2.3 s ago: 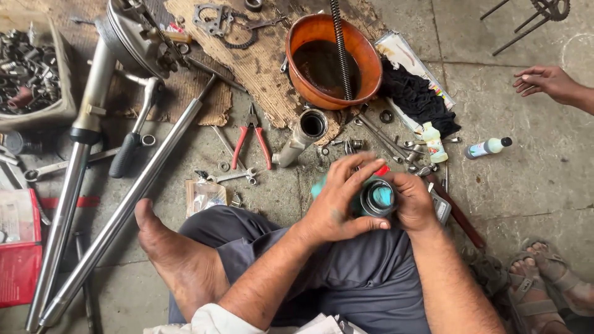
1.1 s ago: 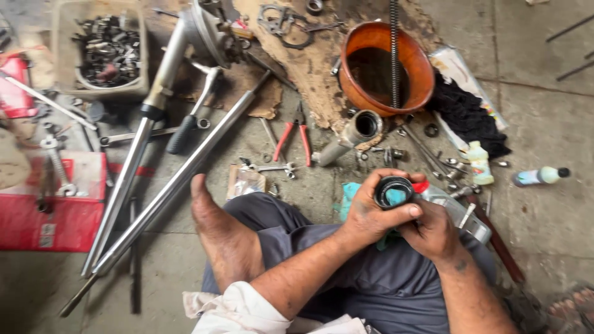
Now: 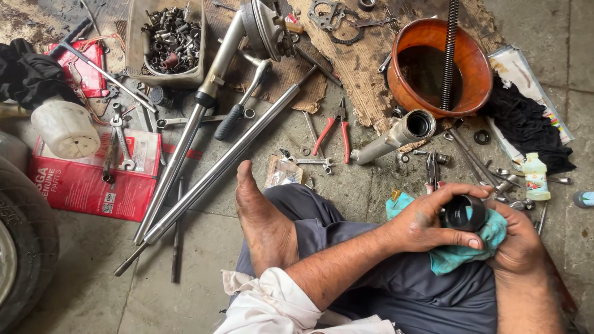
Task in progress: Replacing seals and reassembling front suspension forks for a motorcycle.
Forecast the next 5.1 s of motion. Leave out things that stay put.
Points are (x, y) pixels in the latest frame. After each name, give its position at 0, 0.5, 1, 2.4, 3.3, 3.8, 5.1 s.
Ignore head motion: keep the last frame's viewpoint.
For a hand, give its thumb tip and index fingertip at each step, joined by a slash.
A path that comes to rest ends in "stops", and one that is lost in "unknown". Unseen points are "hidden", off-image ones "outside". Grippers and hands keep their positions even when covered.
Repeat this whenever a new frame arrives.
black rubber fork dust seal: (463, 213) (462, 203) (491, 194) (470, 206) (451, 185) (453, 189) (436, 196)
teal cleaning rag: (459, 243) (455, 237) (463, 220) (468, 236) (487, 223) (456, 227) (440, 241)
left hand: (473, 248)/(476, 197) (467, 230)/(462, 191) (419, 257)/(373, 128) (467, 230)/(481, 180) (457, 210)/(459, 165) (454, 199)/(463, 167) (444, 192)/(449, 159)
right hand: (483, 229)/(468, 212) (473, 226)/(467, 214) (499, 218)/(509, 199) (483, 224)/(474, 204) (513, 220)/(490, 197) (457, 212)/(449, 190) (446, 228)/(434, 227)

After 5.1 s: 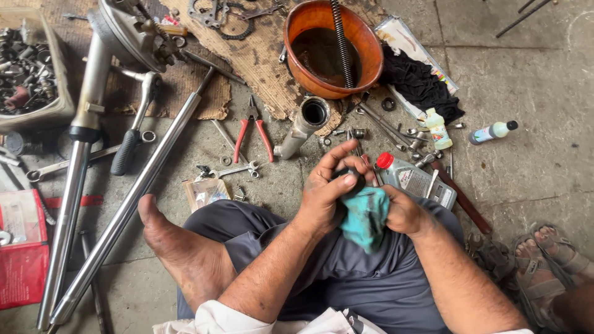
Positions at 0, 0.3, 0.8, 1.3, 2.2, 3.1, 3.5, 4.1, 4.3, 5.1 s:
black rubber fork dust seal: (349, 181) (347, 177) (334, 169) (354, 180) (358, 181) (354, 187) (360, 202) (364, 190) (361, 207) (365, 202)
teal cleaning rag: (365, 215) (360, 217) (380, 181) (319, 183) (343, 197) (347, 192) (351, 220) (347, 194) (350, 218) (356, 214)
left hand: (354, 177)/(352, 140) (362, 177)/(354, 164) (323, 161)/(333, 145) (364, 183)/(354, 159) (379, 190)/(366, 171) (372, 189)/(356, 164) (383, 230)/(384, 188) (380, 208)/(365, 166) (380, 238)/(385, 197) (381, 231)/(384, 183)
right hand: (367, 202)/(357, 204) (367, 199)/(357, 197) (406, 157)/(385, 150) (351, 183)/(347, 180) (357, 176)/(362, 167) (351, 180)/(358, 171) (349, 202)/(340, 181) (357, 187)/(354, 173) (351, 208)/(341, 189) (359, 202)/(349, 182)

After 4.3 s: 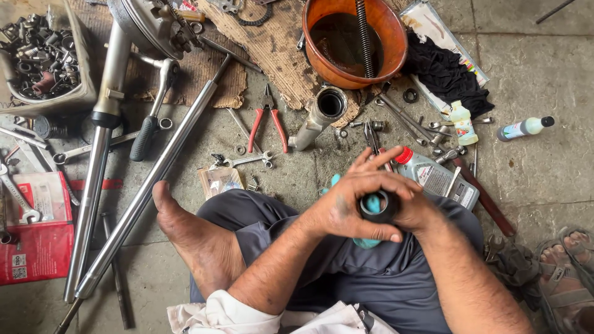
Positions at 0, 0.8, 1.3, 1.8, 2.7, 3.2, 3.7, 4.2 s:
black rubber fork dust seal: (377, 205) (381, 200) (369, 184) (370, 194) (341, 167) (341, 162) (351, 174) (284, 148)
teal cleaning rag: (365, 213) (371, 211) (360, 188) (358, 207) (390, 191) (384, 190) (368, 205) (397, 176)
left hand: (395, 238)/(404, 196) (397, 232)/(404, 181) (394, 195)/(376, 163) (399, 212)/(391, 187) (325, 148)/(348, 150) (307, 145)/(350, 150) (350, 158)/(358, 158) (284, 156)/(279, 134)
right hand: (367, 203)/(357, 182) (376, 198)/(366, 176) (369, 174)/(381, 172) (364, 195)/(362, 178) (413, 173)/(391, 172) (394, 182)/(380, 174) (368, 199)/(354, 202) (421, 170)/(420, 161)

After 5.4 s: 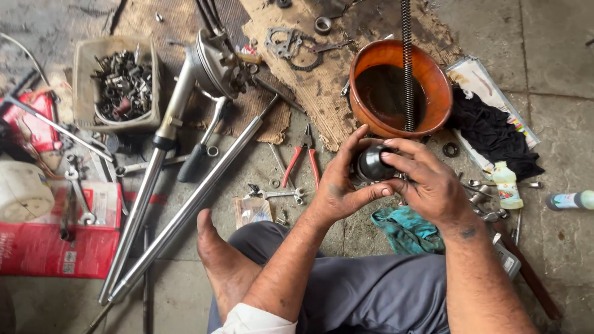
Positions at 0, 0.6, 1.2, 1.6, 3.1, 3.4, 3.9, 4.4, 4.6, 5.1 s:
black rubber fork dust seal: (376, 163) (378, 161) (379, 163) (378, 161) (384, 153) (390, 156) (390, 158) (387, 156) (381, 161) (379, 170)
left hand: (390, 195)/(365, 126) (381, 194)/(370, 145) (386, 194)/(372, 145) (384, 192)/(372, 142) (389, 183)/(375, 132) (391, 189)/(381, 135) (394, 185)/(378, 136) (394, 188)/(373, 137) (397, 191)/(376, 138) (388, 195)/(362, 153)
right hand: (383, 186)/(383, 157) (382, 179)/(385, 150) (379, 161)/(382, 163) (373, 163)/(375, 166) (390, 164)/(397, 155) (397, 170)/(400, 164) (395, 170)/(394, 163) (396, 171)/(404, 153) (397, 164)/(406, 134) (394, 165)/(397, 147)

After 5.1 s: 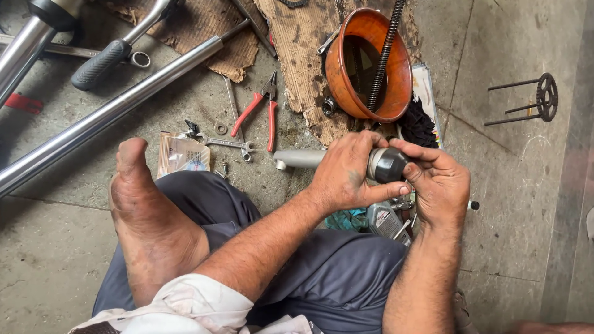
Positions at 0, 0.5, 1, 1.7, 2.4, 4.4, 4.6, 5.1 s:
black rubber fork dust seal: (391, 165) (393, 179) (393, 185) (387, 184) (380, 179) (360, 151) (362, 153) (356, 152)
silver fork lower leg: (327, 161) (329, 168) (327, 170) (325, 168) (323, 166) (333, 151) (335, 150) (328, 149)
left hand: (405, 196)/(384, 143) (404, 212)/(381, 156) (405, 211)/(381, 164) (400, 205)/(376, 159) (394, 193)/(376, 159) (369, 172)/(365, 135) (370, 176)/(363, 137) (363, 176)/(357, 136)
right hand: (405, 164)/(409, 147) (394, 170)/(402, 161) (399, 182)/(401, 166) (401, 189)/(393, 165) (398, 172)/(398, 163) unknown

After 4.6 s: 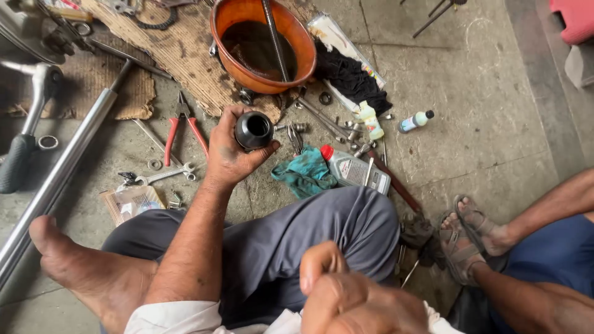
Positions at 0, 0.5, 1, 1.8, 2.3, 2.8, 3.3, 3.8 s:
silver fork lower leg: (244, 138) (239, 141) (235, 142) (238, 156) (224, 148) stops
left hand: (279, 144)/(251, 115) (274, 147)/(246, 117) (274, 154)/(246, 115) (273, 169)/(248, 112) (152, 149)/(129, 86) outside outside outside
right hand: outside (340, 283)/(336, 314) (295, 297)/(324, 283) (356, 121)/(351, 143) (329, 123)/(334, 135) (81, 209)/(88, 187) (282, 141)/(282, 117) (266, 149)/(261, 128)

